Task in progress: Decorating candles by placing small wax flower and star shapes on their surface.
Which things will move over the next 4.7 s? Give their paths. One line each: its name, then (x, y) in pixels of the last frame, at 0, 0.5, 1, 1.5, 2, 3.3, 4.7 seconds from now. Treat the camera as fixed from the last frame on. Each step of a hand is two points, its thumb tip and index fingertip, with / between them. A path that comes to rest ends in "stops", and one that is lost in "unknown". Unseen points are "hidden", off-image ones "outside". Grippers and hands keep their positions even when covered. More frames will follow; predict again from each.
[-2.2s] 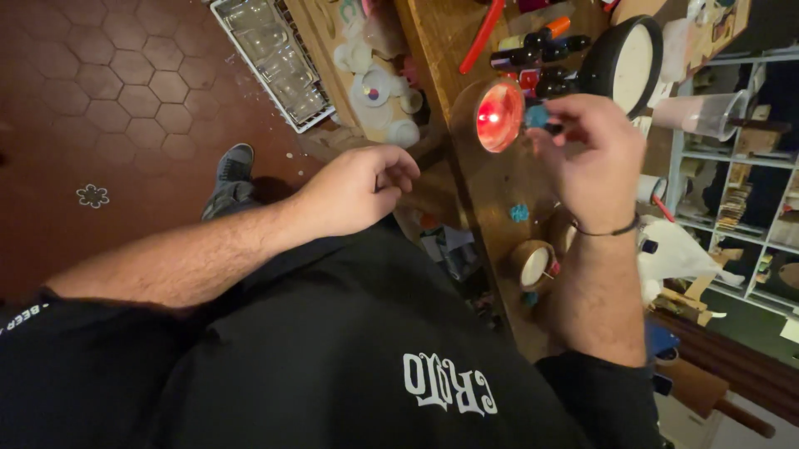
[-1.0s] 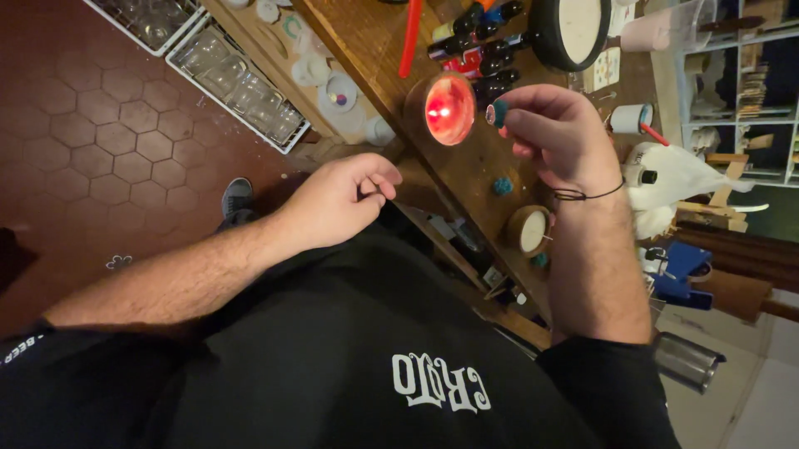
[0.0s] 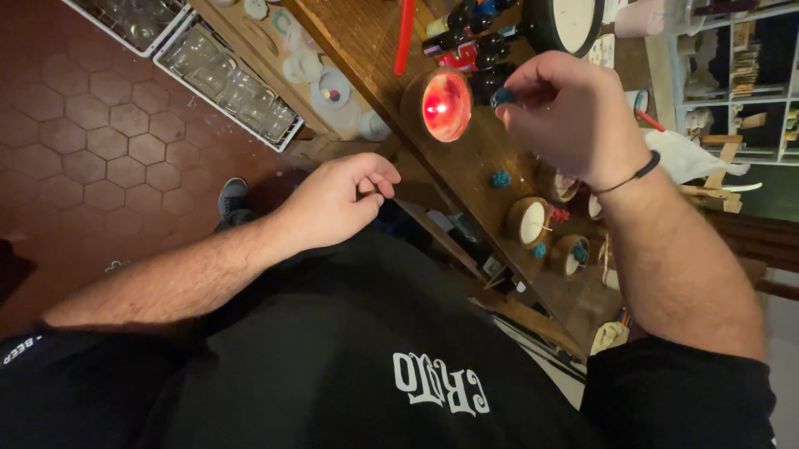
teal wax rose: (502, 99) (492, 110) (656, 175) (609, 278) (559, 249) (541, 234) (536, 233)
left hand: (371, 198)/(396, 183) (376, 204)/(401, 191) (409, 219)/(432, 209) (516, 220)/(535, 215) (522, 213)/(534, 208) stops
right hand: (506, 114)/(509, 96) (498, 109)/(514, 97) (657, 180)/(684, 194) (610, 278)/(628, 277) (563, 252)/(576, 240) (547, 238)/(555, 227) (568, 255)/(574, 245)

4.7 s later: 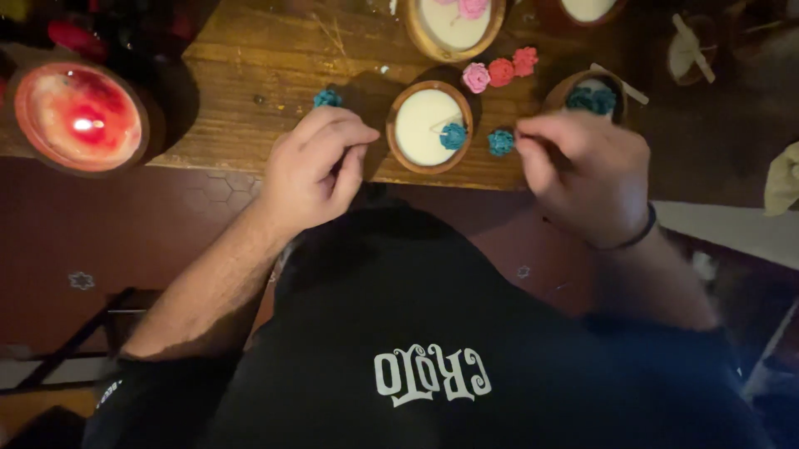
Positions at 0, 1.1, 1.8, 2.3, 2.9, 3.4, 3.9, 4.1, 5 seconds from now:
teal wax flower: (501, 142) (501, 142) (501, 142) (501, 142) (501, 142) (501, 143) (496, 170) (470, 189) (313, 190)
left hand: (365, 145)/(378, 137) (470, 177)/(467, 141) (463, 176)/(466, 141) (467, 181)/(465, 140) (467, 185)/(464, 140) (431, 221)/(419, 215) (350, 268)/(319, 253) (310, 280)/(281, 261) (198, 276)/(192, 262)
right hand: (519, 144)/(518, 126) (525, 223)/(531, 186) (523, 220)/(526, 183) (521, 219)/(526, 182) (521, 218)/(525, 183) (505, 170)/(522, 143) (497, 182)/(507, 161) (483, 201)/(479, 174) (310, 208)/(295, 184)

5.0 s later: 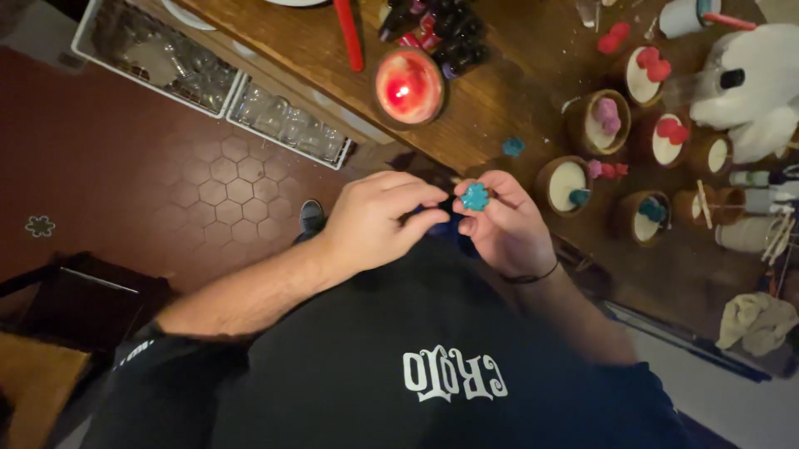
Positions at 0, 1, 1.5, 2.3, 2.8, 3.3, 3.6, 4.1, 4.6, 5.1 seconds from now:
teal wax flower: (474, 197) (471, 179) (491, 125) (433, 87) (426, 87) (423, 88) (423, 88) (426, 85) (443, 82) (445, 84)
left hand: (447, 211)/(445, 200) (375, 183)/(367, 196) (360, 189)/(347, 208) (338, 194)/(319, 220) (336, 193)/(316, 219) (338, 193)/(319, 217) (336, 192)/(318, 217) (335, 191)/(315, 217) (340, 190)/(322, 212) (341, 191)/(321, 214)
right hand: (486, 205)/(481, 185) (484, 188)/(482, 170) (499, 133)/(506, 113) (447, 96)/(438, 84) (442, 90)/(429, 84) (440, 90)/(425, 85) (439, 91)/(424, 85) (445, 91)/(430, 81) (459, 85)/(449, 80) (461, 85)/(445, 71)

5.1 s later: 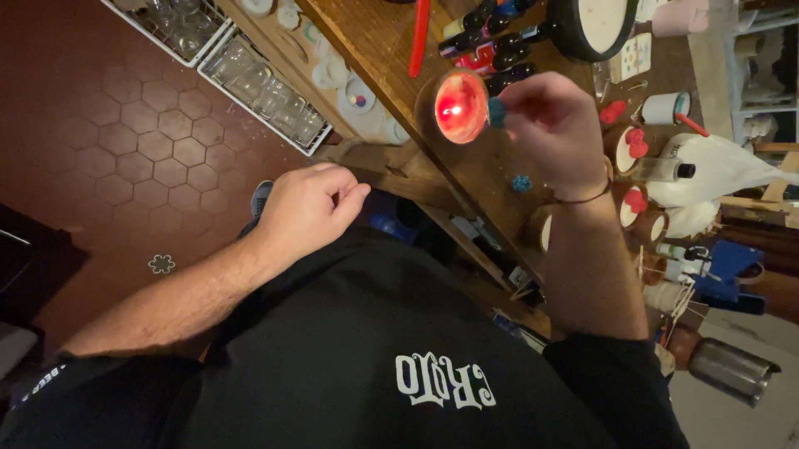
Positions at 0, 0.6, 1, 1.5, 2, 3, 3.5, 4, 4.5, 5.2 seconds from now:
teal wax flower: (497, 112) (519, 99) (515, 102) (512, 107) (509, 102) (631, 183) (607, 270) (571, 276) (564, 280) (568, 270)
left hand: (361, 188)/(336, 207) (359, 186)/(334, 205) (361, 186)/(337, 203) (363, 184)/(338, 202) (363, 181)/(340, 200) (416, 202)/(396, 215) (563, 261)/(565, 248) (558, 288)/(592, 261) (545, 286)/(568, 269) (573, 279)/(573, 263)
right hand: (512, 118)/(503, 102) (535, 98)/(533, 92) (533, 100)/(529, 93) (526, 103)/(521, 95) (531, 100)/(521, 91) (641, 194)/(647, 185) (609, 281)/(615, 273) (566, 281)/(576, 273) (568, 285)/(579, 278) (559, 278)/(571, 279)

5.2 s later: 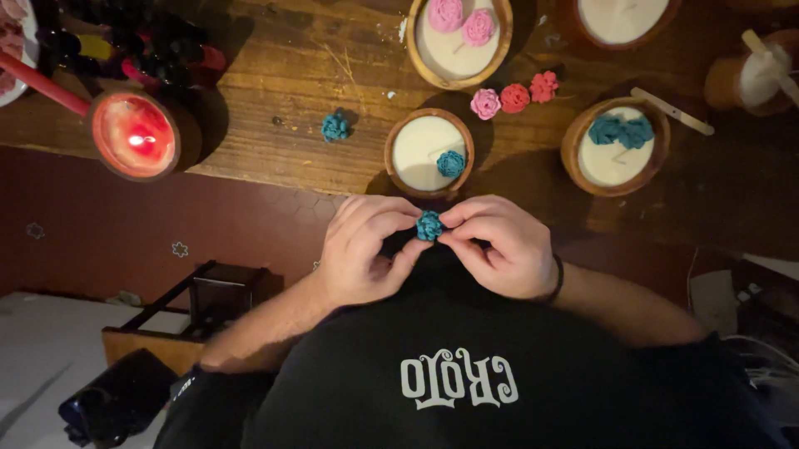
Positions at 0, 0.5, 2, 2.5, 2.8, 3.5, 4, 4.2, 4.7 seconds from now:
teal wax flower: (428, 226) (430, 199) (424, 182) (423, 180) (424, 181) (431, 178) stops
left hand: (426, 242)/(417, 220) (425, 213)/(412, 200) (418, 188)/(408, 180) (417, 187)/(406, 179) (416, 188)/(406, 180) (414, 190)/(418, 179) (427, 187)/(431, 178) stops
right hand: (439, 235)/(449, 233) (442, 204)/(457, 213) (443, 191)/(444, 211) (443, 192)/(443, 211) (442, 191)/(444, 212) (522, 175)/(527, 194) (517, 192)/(517, 205) stops

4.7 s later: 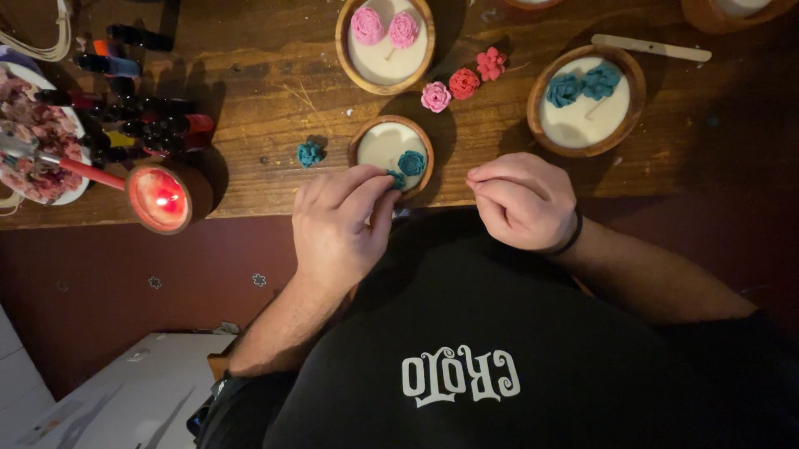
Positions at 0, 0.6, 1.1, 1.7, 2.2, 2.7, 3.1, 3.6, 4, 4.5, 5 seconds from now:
teal wax rose: (411, 162) (411, 162) (411, 162) (411, 162) (411, 162) (411, 162) (411, 162) (411, 162) (411, 162) (400, 152) (334, 136)
teal wax flower: (397, 180) (398, 179) (396, 175) (396, 175) (396, 175) (396, 175) (396, 175) (396, 175) (396, 175) (428, 162) (370, 142)
small white candle in wooden bowl: (391, 156) (391, 156) (391, 156) (391, 156) (391, 156) (380, 158) (378, 159) (379, 168) (388, 157) (409, 172) (352, 158)
wooden bowl candle with two teal flowers: (586, 101) (586, 101) (586, 101) (586, 101) (586, 101) (586, 101) (586, 101) (586, 101) (585, 98) (573, 108) (550, 110)
left hand: (391, 186)/(389, 181) (393, 187)/(389, 180) (353, 200)/(357, 197) (345, 263)/(314, 270) (274, 274)/(260, 283) (265, 277)/(250, 281) (292, 280)/(278, 274) (385, 234)/(332, 138) (395, 204)/(359, 95) (439, 225)/(359, 122) (393, 199)/(286, 116)
right hand: (475, 177)/(474, 189) (475, 176)/(475, 189) (464, 182)/(470, 186) (461, 177)/(465, 184) (390, 217)/(466, 123) (384, 206)/(439, 110) (408, 193)/(426, 102) (531, 182)/(594, 134) (577, 157)/(650, 30) (566, 184)/(634, 25) (546, 175)/(593, 15)

